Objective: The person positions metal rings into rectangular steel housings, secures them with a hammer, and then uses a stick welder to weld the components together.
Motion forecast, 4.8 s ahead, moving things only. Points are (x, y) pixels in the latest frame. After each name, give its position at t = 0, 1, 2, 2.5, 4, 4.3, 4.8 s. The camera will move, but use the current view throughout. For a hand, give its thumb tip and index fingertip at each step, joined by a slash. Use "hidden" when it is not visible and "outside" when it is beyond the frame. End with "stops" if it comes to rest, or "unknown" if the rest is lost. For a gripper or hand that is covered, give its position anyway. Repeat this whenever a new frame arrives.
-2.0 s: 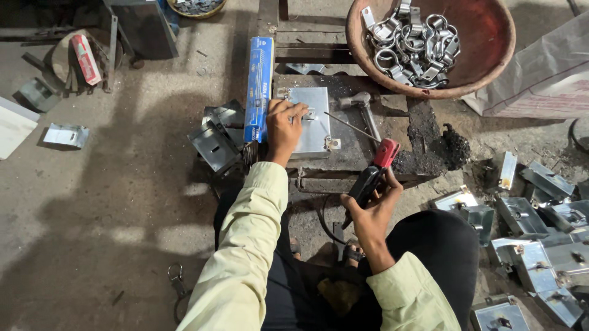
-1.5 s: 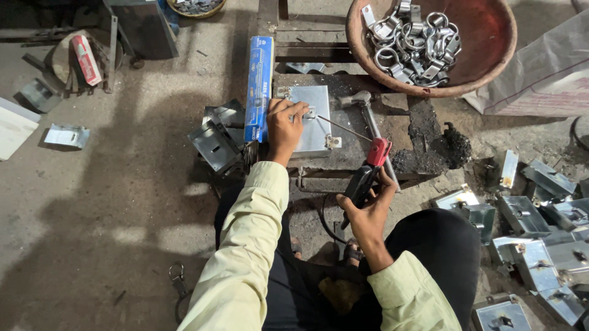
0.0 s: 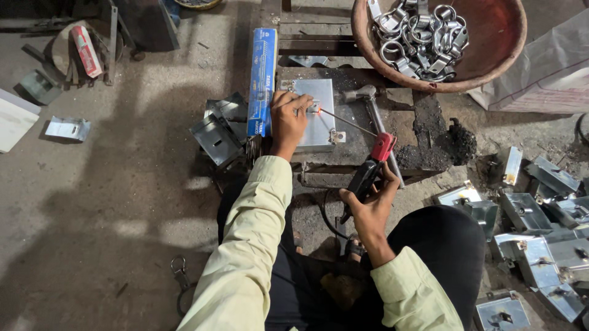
steel housing with ring: (314, 114) (315, 116) (313, 115) (313, 116) (327, 111) (325, 112) (315, 102)
left hand: (307, 103)/(309, 97) (309, 103)/(311, 98) (306, 103)/(310, 97) (310, 102)/(311, 99) (328, 135)/(291, 121) (345, 141)/(291, 130) (260, 117)/(298, 109)
right hand: (343, 191)/(381, 165) (342, 192)/(382, 165) (341, 190)/(384, 167) (338, 191)/(377, 166) (533, 283)/(542, 277) (499, 270)/(501, 266) (502, 260)/(506, 253)

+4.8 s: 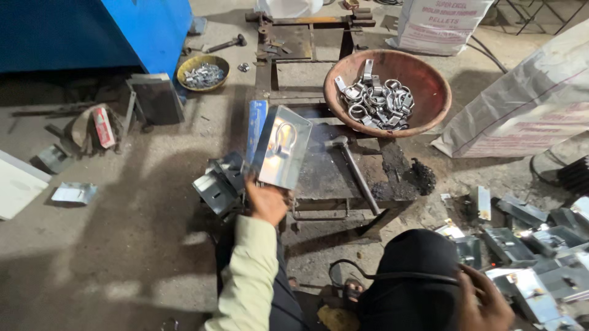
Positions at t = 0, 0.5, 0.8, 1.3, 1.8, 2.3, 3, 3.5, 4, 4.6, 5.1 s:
steel housing with ring: (283, 147) (308, 184) (300, 178) (306, 162) (324, 178) (315, 170) stops
red and black electrode holder: hidden hidden hidden hidden (502, 253) (371, 194) (369, 212) (358, 206) (355, 205) (360, 204) (362, 200)
left hand: (248, 167)/(279, 160) (274, 199)/(320, 198) (272, 205)/(314, 206) (268, 187)/(305, 187) (297, 196)/(289, 161) (288, 203)/(278, 167) (313, 260)/(317, 245) (312, 275)/(312, 263) (310, 275)/(312, 264) stops
right hand: (461, 274)/(463, 267) (321, 167)/(332, 119) (325, 237)/(339, 197) (497, 315)/(463, 327) (523, 259)/(504, 241) (344, 211)/(382, 189) (345, 230)/(383, 208) (336, 226)/(369, 200) (334, 226)/(366, 200) (341, 223)/(371, 198) (346, 218)/(371, 192)

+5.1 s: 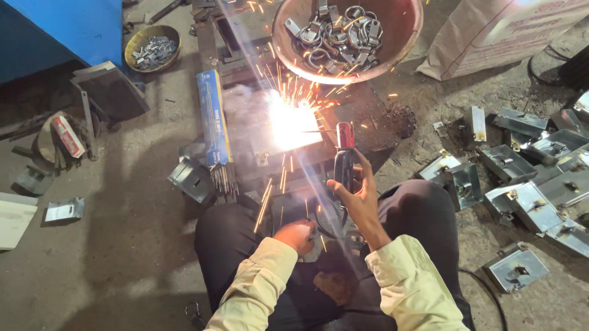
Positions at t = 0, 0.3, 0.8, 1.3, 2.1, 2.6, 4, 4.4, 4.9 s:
red and black electrode holder: (344, 160) (345, 159) (316, 177) (267, 192) (266, 184) (264, 181) (265, 185) (273, 188) (534, 220)
left hand: (312, 241)/(314, 227) (310, 243)/(313, 232) (325, 224)/(326, 208) (331, 218)/(331, 202) (328, 217)/(328, 202) (324, 216)/(325, 203) (320, 212)/(322, 202) (322, 224)/(325, 215) (269, 169)/(249, 135)
right hand: (329, 184)/(354, 149) (328, 183)/(353, 148) (306, 215)/(323, 175) (277, 230)/(265, 196) (272, 222)/(261, 188) (270, 222)/(262, 185) (274, 227)/(264, 191) (287, 227)/(281, 200) (556, 237)/(538, 234)

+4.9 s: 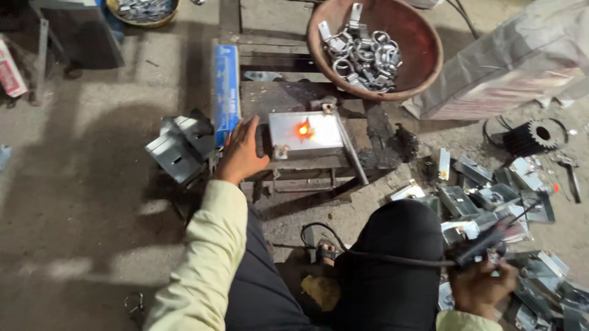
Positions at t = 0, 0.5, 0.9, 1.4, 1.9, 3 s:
steel housing with ring: (306, 134) (288, 125) hidden hidden hidden hidden
empty slotted steel housing: (174, 157) (174, 157) (174, 157) (167, 145) (161, 152) (293, 125)
left hand: (266, 156)/(254, 117) (261, 127)/(242, 118) (394, 261)/(413, 211) (186, 160)/(184, 157) (161, 172)/(154, 162) (250, 134)/(259, 112)
right hand: (501, 257)/(487, 253) (455, 232)/(459, 228) (373, 241)/(377, 226) (374, 230)/(377, 224) (375, 228)/(377, 222) (366, 231)/(368, 224)

